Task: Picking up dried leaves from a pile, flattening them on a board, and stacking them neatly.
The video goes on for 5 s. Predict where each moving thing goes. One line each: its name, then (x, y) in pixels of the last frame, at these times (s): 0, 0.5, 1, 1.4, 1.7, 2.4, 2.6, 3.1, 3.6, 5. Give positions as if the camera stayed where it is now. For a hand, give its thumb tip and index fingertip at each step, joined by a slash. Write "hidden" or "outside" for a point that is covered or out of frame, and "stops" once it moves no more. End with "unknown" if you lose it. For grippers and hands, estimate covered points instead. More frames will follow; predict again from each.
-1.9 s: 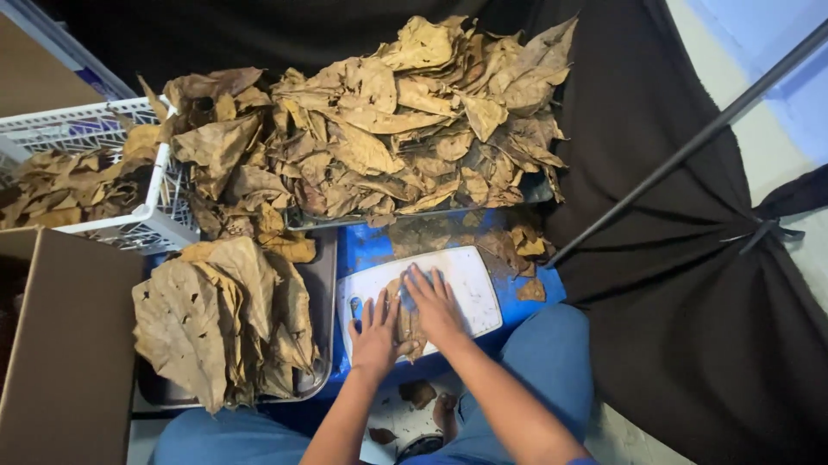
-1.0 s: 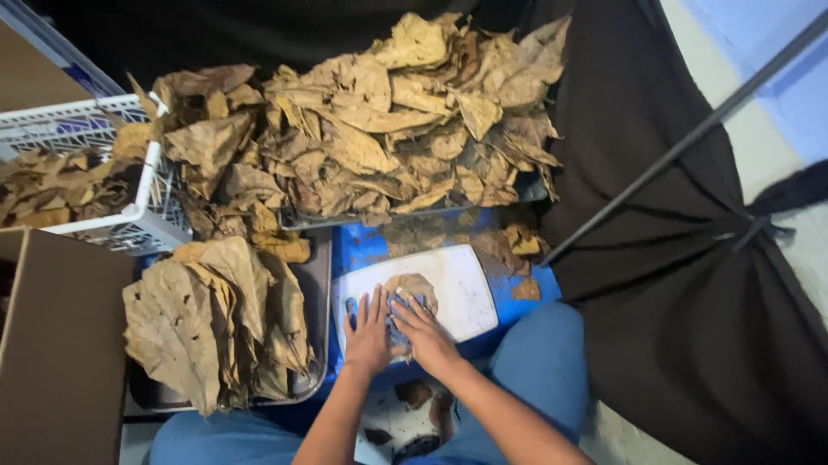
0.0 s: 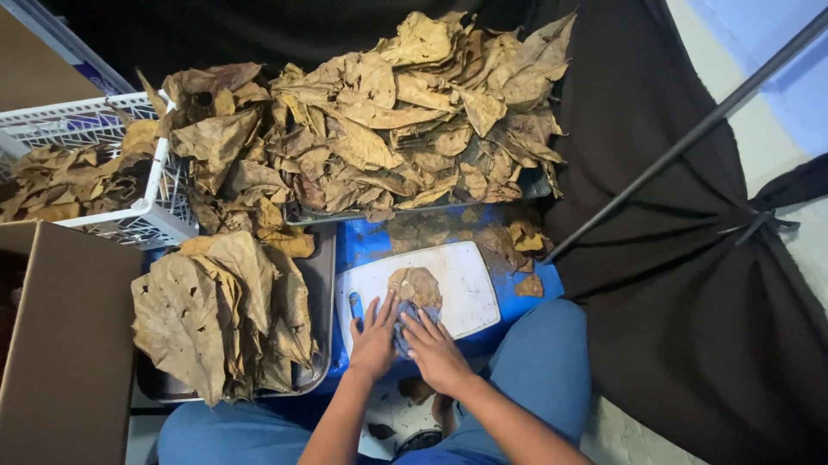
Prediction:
small tan dried leaf: (414, 294) (414, 298) (406, 308) (415, 294) (408, 296) (410, 306) (412, 292) (414, 294) (411, 312) (411, 299)
blue-grey cloth: (410, 324) (399, 298) (407, 263) (417, 329) (418, 293) (419, 276) (405, 329) (400, 303) (400, 263) (420, 252)
left hand: (397, 353)/(397, 304) (398, 348)/(383, 294) (412, 349)/(407, 312) (395, 348)/(403, 302) (413, 347)/(400, 303) (408, 346)/(394, 299) (391, 342)/(387, 293) (387, 340)/(376, 291) (405, 347)/(397, 302) (409, 343)/(397, 291)
right hand: (411, 347)/(403, 330) (406, 323)/(388, 294) (415, 271)/(403, 260) (420, 354)/(408, 327) (429, 323)/(408, 295) (427, 286)/(416, 275) (405, 351)/(394, 336) (403, 337)/(392, 315) (406, 272)/(395, 258) (428, 267)/(414, 244)

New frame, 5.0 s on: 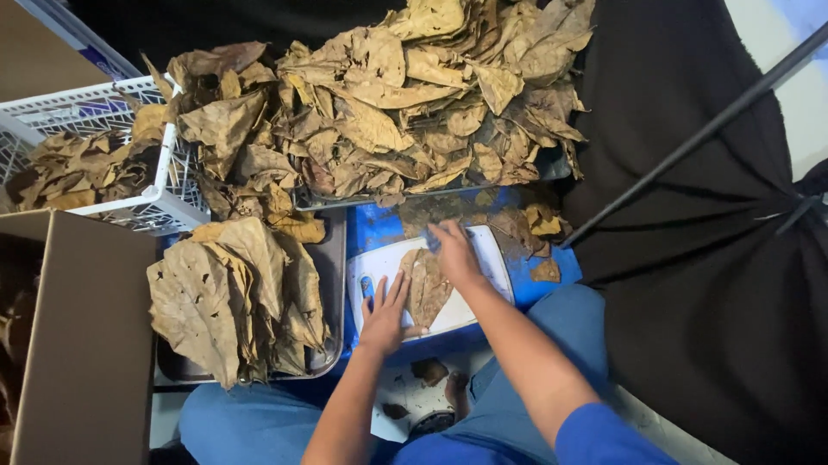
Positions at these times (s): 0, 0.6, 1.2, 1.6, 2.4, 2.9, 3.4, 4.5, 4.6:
blue-grey cloth: (435, 238) (419, 295) (416, 258) (430, 257) (437, 270) (434, 249) (420, 306) (433, 275) (423, 306)
right hand: (443, 253)/(428, 230) (429, 323)/(407, 297) (421, 274)/(406, 260) (446, 271)/(431, 256) (446, 291)/(428, 271) (444, 260)/(429, 249) (428, 331)/(410, 315) (445, 295)/(429, 278) (439, 323)/(421, 308)

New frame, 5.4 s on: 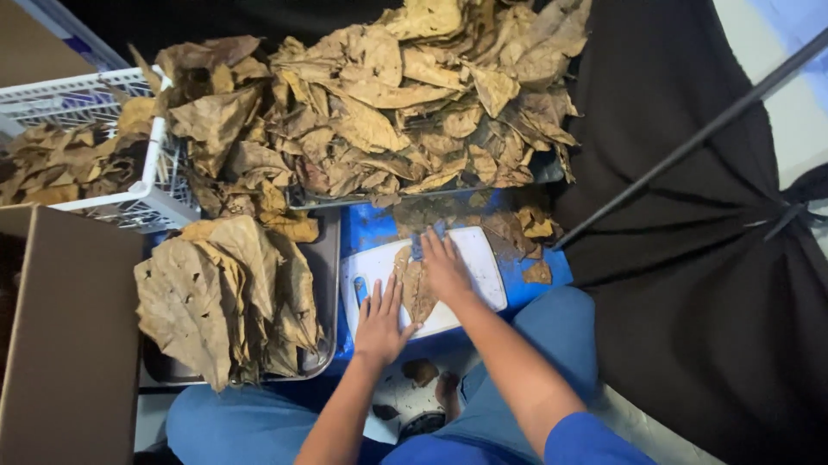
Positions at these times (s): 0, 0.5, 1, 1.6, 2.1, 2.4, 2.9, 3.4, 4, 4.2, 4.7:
small tan dried leaf: (415, 284) (420, 277) (420, 264) (420, 283) (423, 263) (423, 262) (421, 278) (426, 265) (423, 284) (431, 274) (437, 288)
blue-grey cloth: (426, 240) (456, 247) (405, 296) (399, 248) (416, 300) (422, 286) (432, 235) (412, 302) (409, 229) (448, 237) (487, 259)
left hand: (423, 324)/(399, 283) (411, 318)/(398, 282) (411, 322)/(396, 273) (423, 321)/(401, 276) (421, 322)/(402, 293) (424, 319)/(402, 284) (428, 317)/(400, 275) (419, 323)/(398, 275) (429, 320)/(392, 277) (428, 319)/(398, 278) (432, 310)/(415, 291)
right hand: (428, 265)/(425, 236) (462, 265)/(454, 243) (415, 315)/(398, 297) (401, 261)/(395, 236) (422, 313)/(409, 292) (421, 311)/(413, 278) (430, 248)/(427, 227) (416, 319)/(402, 296) (416, 254)/(407, 231) (454, 258)/(448, 234) (443, 278)/(424, 272)

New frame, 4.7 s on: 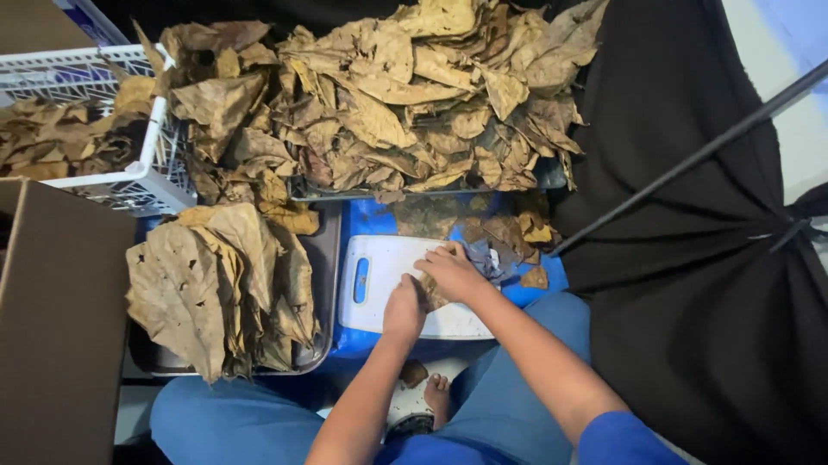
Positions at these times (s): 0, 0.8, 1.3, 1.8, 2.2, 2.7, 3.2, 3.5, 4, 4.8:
small tan dried leaf: (435, 287) (408, 261) (408, 263) (409, 267) (411, 262) (407, 271) (411, 270) (411, 264) (414, 258) (421, 266)
blue-grey cloth: (486, 261) (471, 252) (462, 256) (457, 278) (406, 297) (418, 251) (444, 229) (396, 296) (392, 264) (403, 292)
left hand: (429, 308)/(413, 289) (403, 313)/(404, 300) (403, 309)/(406, 287) (407, 311)/(408, 282) (405, 314)/(399, 280) (412, 314)/(397, 278) (412, 315)/(393, 277) (406, 315)/(388, 285) (413, 314)/(385, 279) (410, 320)/(401, 297)
right hand: (441, 277)/(424, 270) (449, 269)/(446, 243) (459, 265)/(456, 241) (460, 309)/(450, 275) (413, 321)/(403, 293) (421, 271)/(420, 245) (442, 250)/(441, 231) (401, 319)/(393, 299) (396, 279)/(388, 251) (411, 313)/(398, 294)

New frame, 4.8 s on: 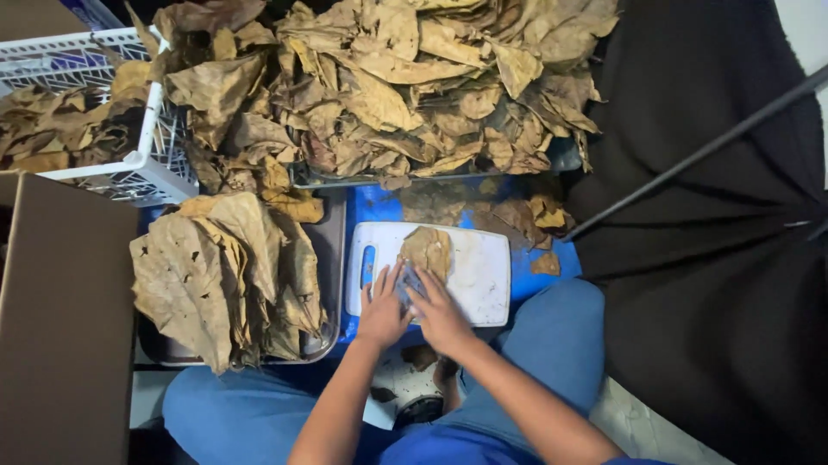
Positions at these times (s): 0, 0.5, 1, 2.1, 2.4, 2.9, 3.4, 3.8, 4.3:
small tan dried leaf: (427, 257) (427, 234) (437, 271) (429, 287) (437, 271) (443, 268) (427, 279) (434, 267) (425, 274)
blue-grey cloth: (409, 284) (410, 242) (425, 289) (429, 234) (422, 302) (411, 263) (436, 225) (419, 292) (449, 241)
left hand: (416, 312)/(407, 288) (424, 309)/(396, 267) (420, 312)/(415, 280) (428, 324)/(409, 273) (419, 322)/(408, 272) (425, 319)/(395, 264) (428, 321)/(419, 286) (420, 320)/(414, 275) (432, 319)/(413, 273)
right hand: (418, 305)/(404, 286) (412, 262)/(406, 239) (433, 312)/(421, 286) (434, 256)/(422, 230) (422, 325)/(417, 305) (411, 288)/(405, 261) (430, 250)/(422, 231) (424, 319)/(421, 290) (446, 263)/(453, 233)

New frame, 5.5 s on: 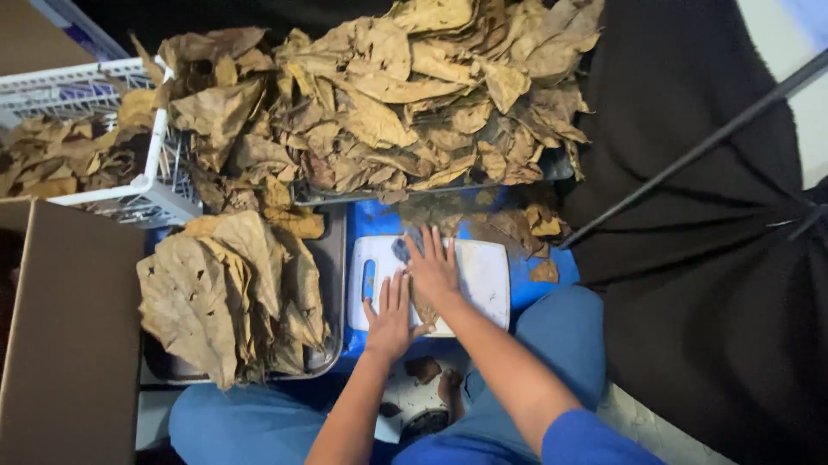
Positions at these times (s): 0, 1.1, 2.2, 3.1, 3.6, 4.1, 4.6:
small tan dried leaf: (426, 294) (435, 267) (426, 278) (250, 248) (265, 242) stops
blue-grey cloth: (410, 245) (414, 267) (484, 268) stops
left hand: (431, 327)/(407, 277) (415, 328)/(396, 277) (426, 327)/(420, 301) (423, 327)/(409, 286) (419, 318)/(406, 280) stops
right hand: (412, 264)/(408, 238) (412, 295)/(410, 272) (431, 343)/(423, 296) (261, 292)/(220, 281) (391, 160)/(383, 139) (415, 147)/(401, 131) (422, 143)/(417, 124)

